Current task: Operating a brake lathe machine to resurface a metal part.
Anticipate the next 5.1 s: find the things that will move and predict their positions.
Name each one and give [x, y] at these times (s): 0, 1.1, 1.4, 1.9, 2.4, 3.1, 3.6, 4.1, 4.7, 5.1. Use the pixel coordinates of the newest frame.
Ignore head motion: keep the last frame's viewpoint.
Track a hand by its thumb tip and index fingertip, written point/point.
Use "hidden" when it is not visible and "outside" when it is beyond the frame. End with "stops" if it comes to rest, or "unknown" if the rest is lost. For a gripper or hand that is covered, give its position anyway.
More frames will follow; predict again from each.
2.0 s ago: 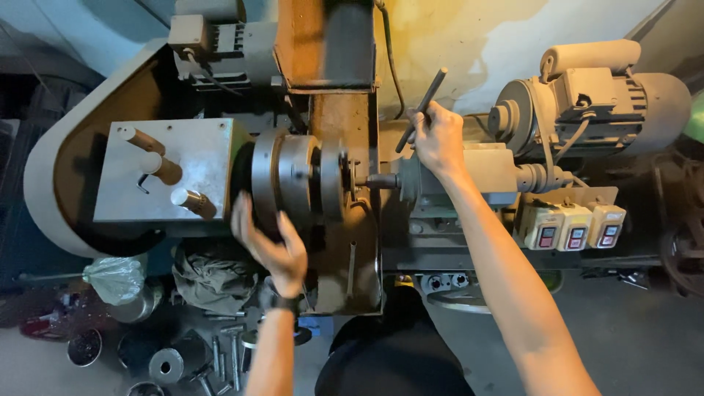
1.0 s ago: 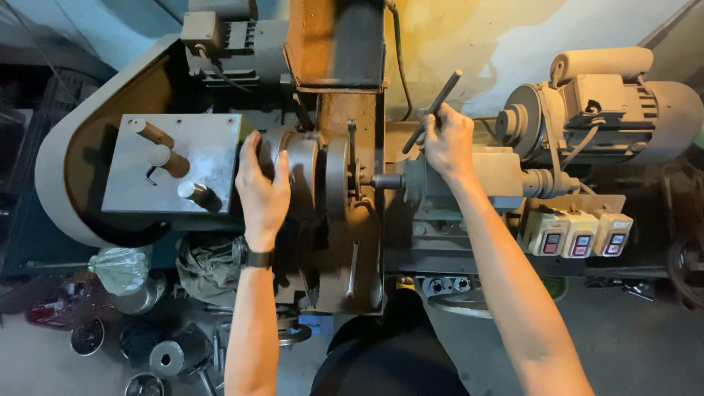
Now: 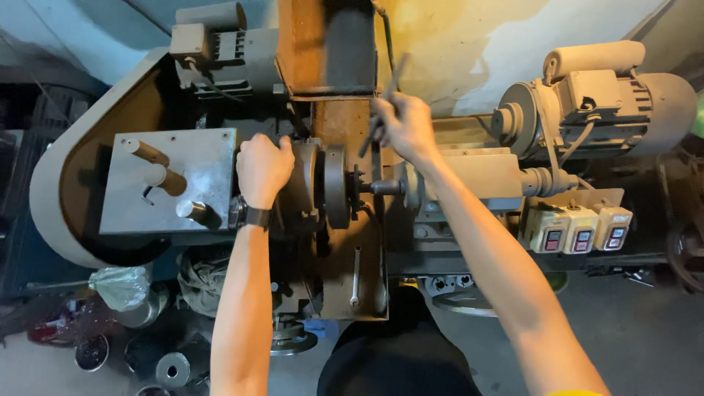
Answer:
T-handle socket wrench: [383, 108] [451, 124] [455, 125] [470, 168] [354, 316] [443, 128] [438, 125] [436, 130] [376, 267] hidden
silver combination wrench: [355, 277] [355, 277] [355, 277] [355, 277] [355, 277] [355, 277] [355, 277] [355, 277] [355, 277] [364, 242]
round lathe chuck with metal disc: [305, 185] [301, 185] [302, 184] [310, 177] [310, 177] [298, 183] [303, 179] [304, 184] [310, 167] [311, 166]
left hand: [287, 141]/[271, 153] [287, 240]/[254, 229] [289, 146]/[269, 153] [276, 305]/[257, 298] [279, 329]/[264, 339] [286, 153]/[263, 138] [279, 180]/[256, 162] [277, 201]/[251, 187] [294, 118]/[275, 129] [296, 118]/[276, 131]
right hand: [382, 96]/[376, 107] [442, 119]/[440, 126] [447, 118]/[442, 128] [488, 157]/[478, 161] [344, 327]/[340, 328] [443, 119]/[438, 122] [424, 120]/[424, 130] [423, 124]/[422, 132] [374, 273]/[358, 263] [360, 241]/[366, 233]

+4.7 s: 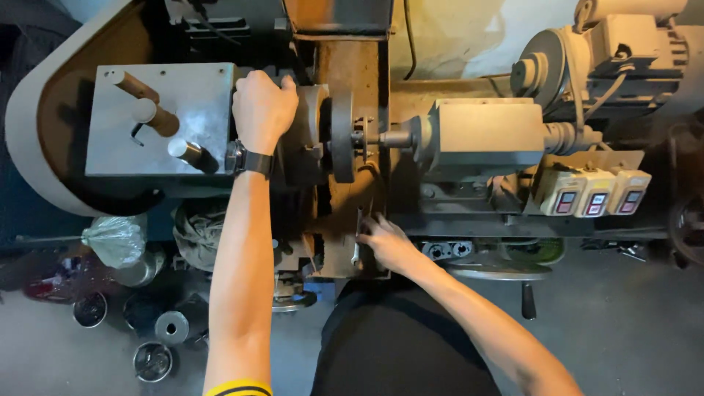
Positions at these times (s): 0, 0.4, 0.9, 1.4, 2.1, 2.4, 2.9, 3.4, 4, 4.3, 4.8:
silver combination wrench: [357, 236] [366, 205] [377, 162] [369, 157] [380, 163] [370, 163] [369, 164] [379, 168] [376, 176] [376, 202] [365, 213]
round lathe chuck with metal disc: [307, 133] [308, 132] [307, 135] [306, 135] [298, 134] [303, 144] [303, 139] [301, 142] [308, 140] [320, 121] [301, 130]
left hand: [290, 78]/[269, 90] [292, 77]/[270, 92] [291, 80]/[268, 91] [291, 81]/[269, 98] [275, 135]/[248, 115] [282, 107]/[261, 100] [279, 121]/[255, 104] [284, 167]/[251, 147] [286, 140]/[260, 119] [295, 132]/[265, 112] [246, 291]/[236, 290]
right hand: [372, 246]/[355, 236] [357, 214]/[363, 207] [384, 172]/[383, 162] [369, 164]/[365, 161] [381, 171]/[380, 166] [374, 170]/[371, 164] [371, 171]/[370, 168] [382, 173]/[383, 167] [376, 174]/[374, 175] [383, 184]/[385, 176] [384, 237]/[372, 235]

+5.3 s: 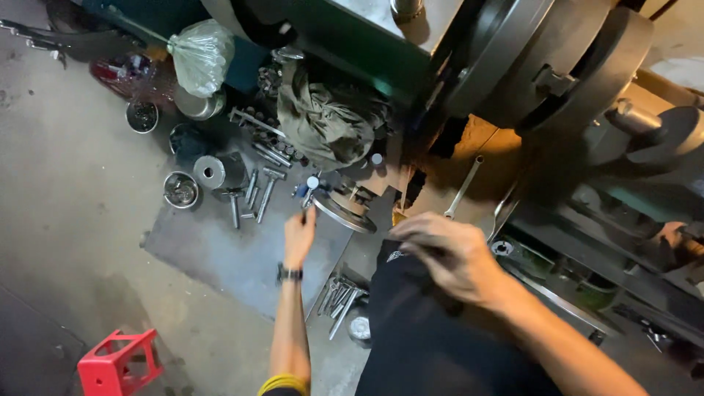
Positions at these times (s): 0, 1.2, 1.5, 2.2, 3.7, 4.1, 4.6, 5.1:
T-handle socket wrench: [416, 238] [415, 241] [420, 237] [432, 229] [506, 252] [509, 221] [486, 227] [481, 235]
round lathe chuck with metal disc: [547, 64] [547, 64] [547, 64] [547, 64] [547, 64] [493, 70] [507, 61] [545, 57]
small metal handwheel with crank: [343, 210] [335, 210] [348, 213] [363, 212] [412, 259] stops
left hand: [312, 208]/[311, 224] [349, 240]/[350, 240] [338, 239]/[336, 249] [315, 195]/[309, 198] [306, 180]/[307, 174] outside [427, 131]/[410, 97] [485, 45]/outside
right hand: [405, 250]/[395, 237] [408, 250]/[403, 241] [415, 244]/[410, 236] [422, 234]/[416, 226] [494, 251]/[485, 245] [502, 221]/[492, 221] [480, 225]/[469, 227] [474, 236]/[463, 236]

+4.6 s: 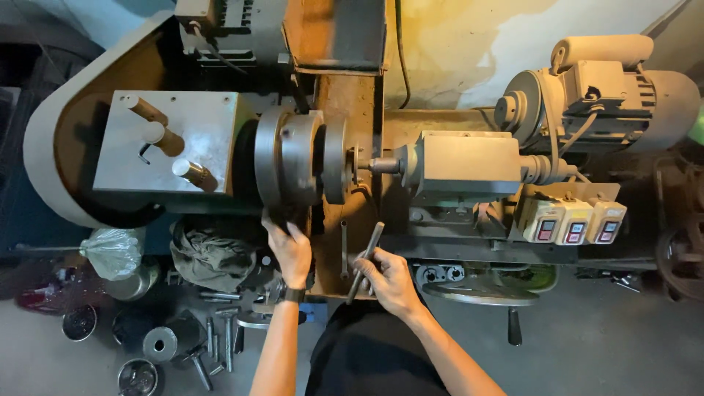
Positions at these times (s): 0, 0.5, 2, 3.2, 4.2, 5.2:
T-handle socket wrench: [365, 262] [364, 270] [348, 277] [349, 274] [346, 282] [359, 277]
small metal handwheel with crank: [265, 320] [265, 320] [265, 320] [265, 320] [276, 320] [279, 326]
left hand: [289, 217]/[263, 202] [274, 159]/[248, 140] [262, 293]/[242, 310] [256, 309]/[234, 314] [260, 310]/[250, 326] [293, 220]/[270, 206]
right hand: [358, 263]/[356, 268] [356, 273]/[354, 276] [342, 283]/[342, 286] [342, 279]/[341, 280] [340, 287]/[338, 285] [351, 280]/[348, 279]

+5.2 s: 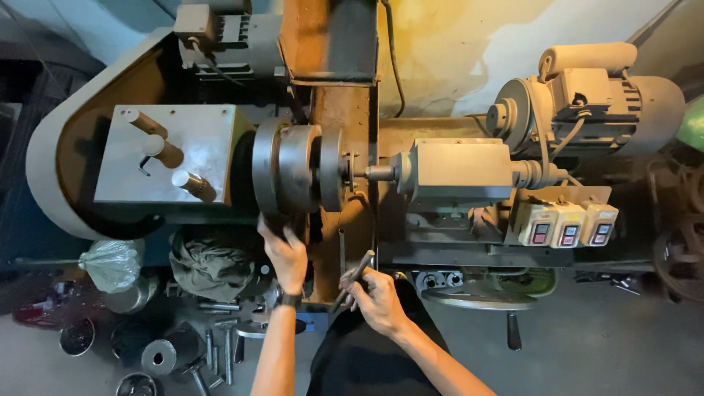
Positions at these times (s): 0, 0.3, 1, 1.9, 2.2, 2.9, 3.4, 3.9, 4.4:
T-handle socket wrench: [353, 280] [353, 283] [348, 280] [345, 282] [349, 288] [352, 286] [354, 286] [349, 287] [340, 297]
round lathe chuck with metal disc: [297, 167] [297, 167] [321, 161] [321, 161] [302, 177] [301, 172] [299, 168] [326, 164] [326, 164]
small metal handwheel with crank: [262, 329] [262, 329] [262, 329] [262, 329] [262, 329] [262, 329] [262, 329] [262, 329] [280, 332]
left hand: [287, 225]/[264, 211] [276, 165]/[256, 145] [259, 301]/[228, 306] [271, 309]/[246, 323] [284, 132]/[261, 126] [297, 243]/[268, 233] [280, 159]/[265, 144] [257, 322]/[240, 323] [278, 324]/[275, 330]
right hand: [346, 284]/[342, 283] [346, 287]/[343, 286] [342, 285]/[337, 283] [339, 288]/[336, 287] [345, 291]/[341, 290] [347, 285]/[344, 285] [348, 289]/[345, 289] [344, 291]/[341, 292] [331, 305]/[331, 302]

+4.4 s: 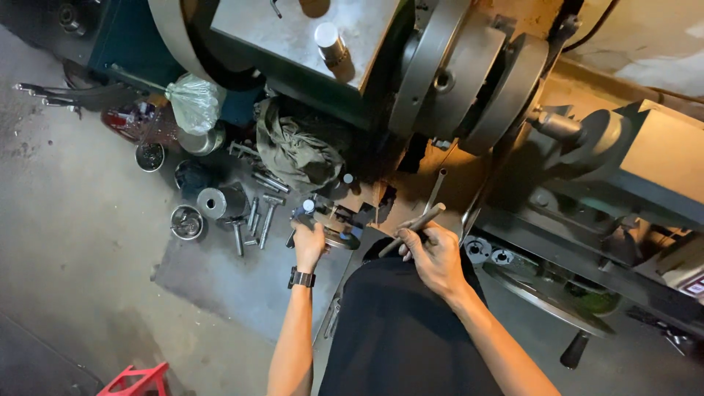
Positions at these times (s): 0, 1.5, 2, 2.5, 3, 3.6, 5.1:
T-handle socket wrench: [411, 230] [428, 226] [436, 229] [435, 223] [585, 96] [555, 5] [443, 227]
round lathe chuck with metal disc: [468, 79] [434, 80] [435, 72] [443, 84] [428, 84] [432, 79] [432, 71]
small metal handwheel with crank: [330, 233] [476, 259] stops
left hand: [318, 222]/[312, 227] [392, 138]/[370, 111] [427, 61]/[413, 27] [444, 65]/[431, 21] [454, 11]/[420, 20] [463, 1]/[430, 13] [393, 137]/[376, 103]
right hand: [401, 234]/[399, 230] [423, 228]/[419, 224] [432, 228]/[425, 225] [430, 222]/[424, 223] [628, 68]/[601, 76] [540, 4]/[536, 26] [436, 227]/[430, 225]

